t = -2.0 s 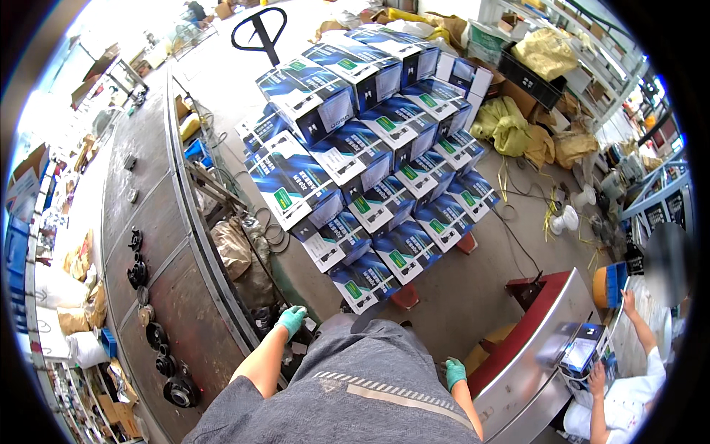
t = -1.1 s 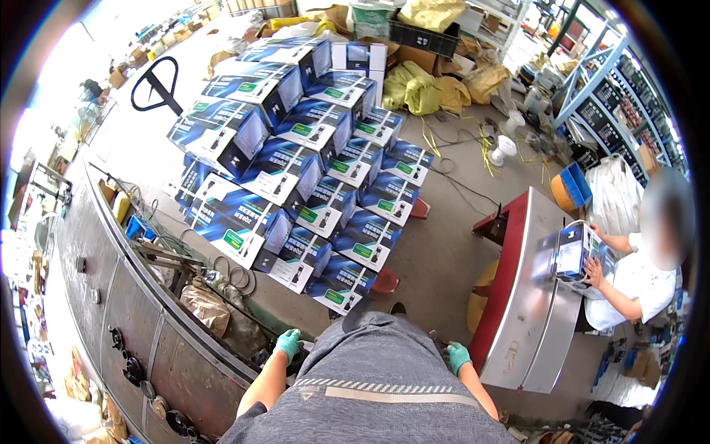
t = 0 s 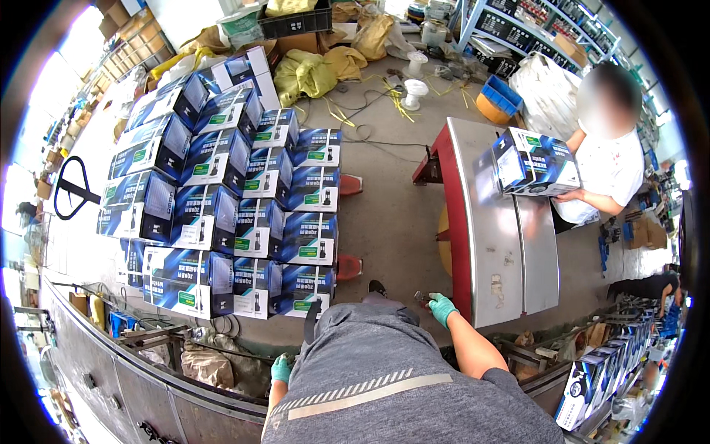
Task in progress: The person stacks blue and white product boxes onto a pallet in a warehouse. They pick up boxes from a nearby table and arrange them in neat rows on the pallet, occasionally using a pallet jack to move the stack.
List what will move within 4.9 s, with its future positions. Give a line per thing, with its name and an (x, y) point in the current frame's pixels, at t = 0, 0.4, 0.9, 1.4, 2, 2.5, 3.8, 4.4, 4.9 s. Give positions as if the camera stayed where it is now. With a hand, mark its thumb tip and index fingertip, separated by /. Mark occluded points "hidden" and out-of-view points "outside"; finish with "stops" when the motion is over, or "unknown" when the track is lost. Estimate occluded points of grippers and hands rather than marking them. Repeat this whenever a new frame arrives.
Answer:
left hand: (284, 356)/(288, 353) (282, 356)/(285, 355) (286, 358)/(286, 355) (287, 359)/(290, 356) (290, 361)/(294, 359) (290, 359)/(294, 356) (287, 350)/(286, 344) (311, 287)/(311, 285) (464, 169)/(446, 158)
right hand: (431, 304)/(430, 295) (431, 302)/(430, 295) (431, 308)/(431, 300) (434, 304)/(434, 296) (434, 300)/(433, 291) (434, 300)/(433, 292) (467, 254)/(469, 257) (522, 144)/(526, 134) (512, 138)/(520, 129)

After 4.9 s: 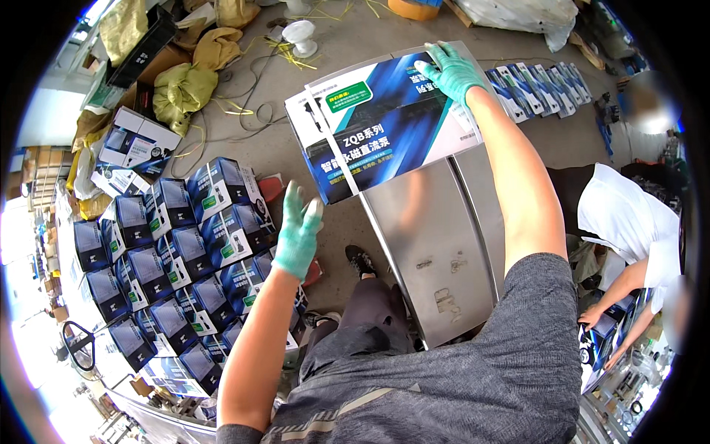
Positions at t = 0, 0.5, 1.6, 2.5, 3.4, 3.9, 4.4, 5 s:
blue and white strapped pump box: (386, 122) (389, 124) (217, 328) (148, 398) (143, 390) (144, 393) (148, 386) (150, 385)
left hand: (316, 208)/(296, 186) (321, 179)/(330, 174) (193, 385)/(188, 373) (158, 413)/(154, 399) (177, 406)/(175, 394) (186, 407)/(186, 397) (184, 392)/(183, 378) (213, 386)/(214, 379)
right hand: (417, 65)/(429, 41) (423, 60)/(437, 45) (286, 221)/(285, 234) (147, 387)/(142, 384) (152, 369)/(137, 371) (150, 368)/(135, 370) (151, 366)/(135, 370) (161, 369)/(148, 367)

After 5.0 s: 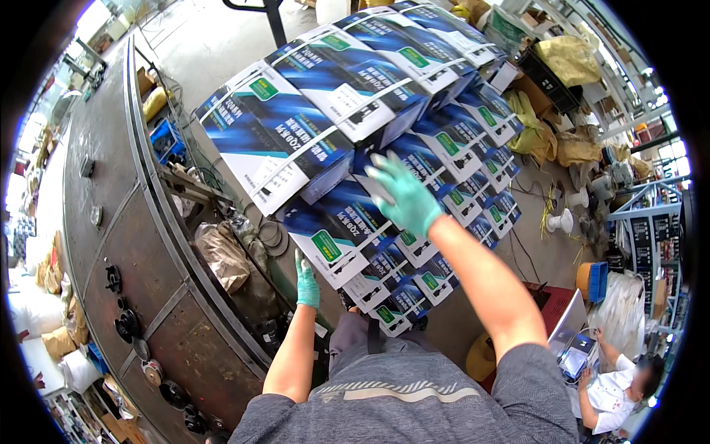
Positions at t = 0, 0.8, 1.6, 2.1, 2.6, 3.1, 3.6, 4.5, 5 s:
left hand: (303, 260)/(297, 250) (346, 337)/(343, 336) (366, 340)/(363, 338) (359, 343)/(358, 340) (361, 347)/(360, 344) (357, 340)/(360, 341) (363, 333)/(363, 334) (384, 304)/(380, 306) (350, 314)/(349, 315)
right hand: (381, 203)/(374, 174) (460, 376)/(457, 374) (470, 387)/(467, 385) (478, 383)/(476, 380) (472, 387)/(471, 382) (469, 388)/(469, 384) (470, 391)/(469, 387) (434, 401)/(433, 400) (544, 395)/(546, 392)

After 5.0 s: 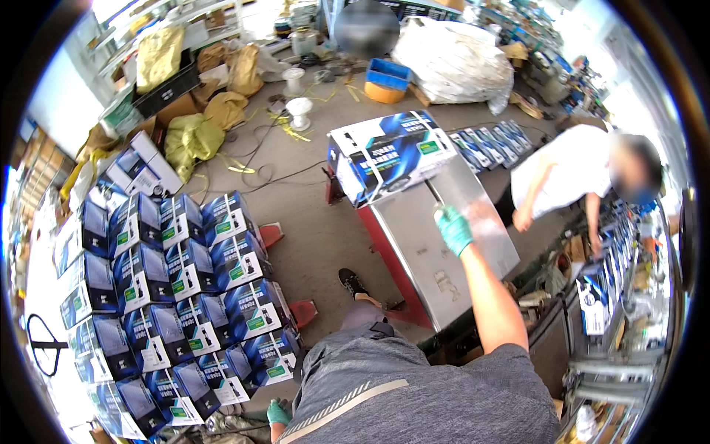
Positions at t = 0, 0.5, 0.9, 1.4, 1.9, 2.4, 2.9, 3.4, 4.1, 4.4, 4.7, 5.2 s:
blue and white strapped pump box: (390, 155) (388, 169) (388, 167) (383, 205) (297, 257) (223, 224) (212, 228) (215, 227) (213, 234) stops
left hand: (272, 395)/(278, 393) (292, 273)/(291, 275) (336, 195)/(339, 203) (320, 210)/(338, 214) (243, 309)/(252, 298) (231, 292)/(236, 276) (224, 297)/(233, 291) (225, 295)/(237, 303) (272, 360)/(273, 359) (312, 391)/(315, 389) (312, 391)/(315, 388) (309, 387)/(311, 384)
right hand: (436, 214)/(436, 208) (425, 129)/(424, 118) (420, 123)/(418, 115) (436, 160)/(424, 171) (333, 176)/(322, 177) (203, 175)/(200, 181) (218, 186)/(223, 198) (232, 184)/(230, 198) (347, 229)/(350, 233) (394, 265)/(396, 263) (407, 260)/(412, 263) (411, 269)/(420, 270)

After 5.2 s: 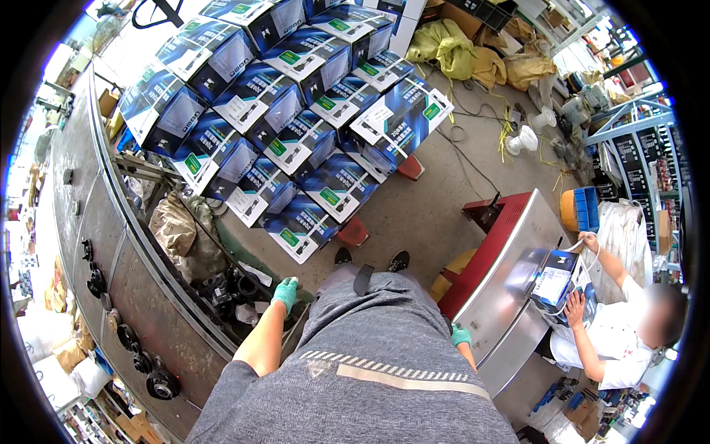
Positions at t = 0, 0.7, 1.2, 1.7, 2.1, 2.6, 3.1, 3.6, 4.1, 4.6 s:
left hand: (296, 278)/(298, 277) (301, 276)/(304, 276) (303, 273)/(304, 273) (302, 275)/(303, 275) (304, 276)/(305, 276) (305, 274)/(306, 274) (305, 274)/(307, 274) (303, 235)/(302, 233) (458, 231)/(434, 229) unknown
right hand: (450, 322)/(451, 330) (450, 323)/(450, 330) (449, 324)/(449, 331) (450, 323)/(449, 331) (450, 323)/(448, 331) (449, 324)/(448, 332) (448, 324)/(445, 333) (624, 303)/(615, 292) (607, 391)/(613, 360) unknown

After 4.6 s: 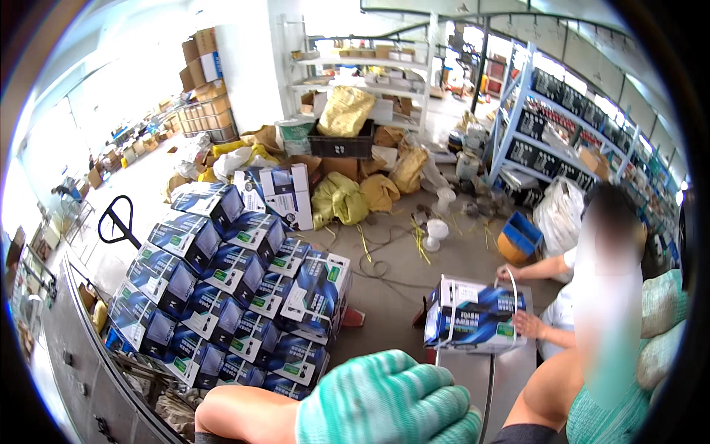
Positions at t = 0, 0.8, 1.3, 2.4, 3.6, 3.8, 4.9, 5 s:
blue and white strapped pump box: (475, 314) (475, 314) (475, 314) (473, 332) (289, 367) (301, 373) (296, 368) (296, 368)
left hand: (456, 432)/(467, 412) outside/(250, 406) (264, 332)/(263, 326) (427, 317)/(434, 328) (277, 414)/(292, 403) (285, 411)/(289, 414) (269, 395)/(255, 395) (271, 393)/(255, 393)
right hand: (602, 264)/(592, 257) (515, 334)/(511, 318) (420, 403)/(418, 382) (533, 307)/(528, 309) (301, 353)/(291, 347) (327, 315)/(321, 310) (342, 334)/(335, 337) (338, 332)/(331, 335)

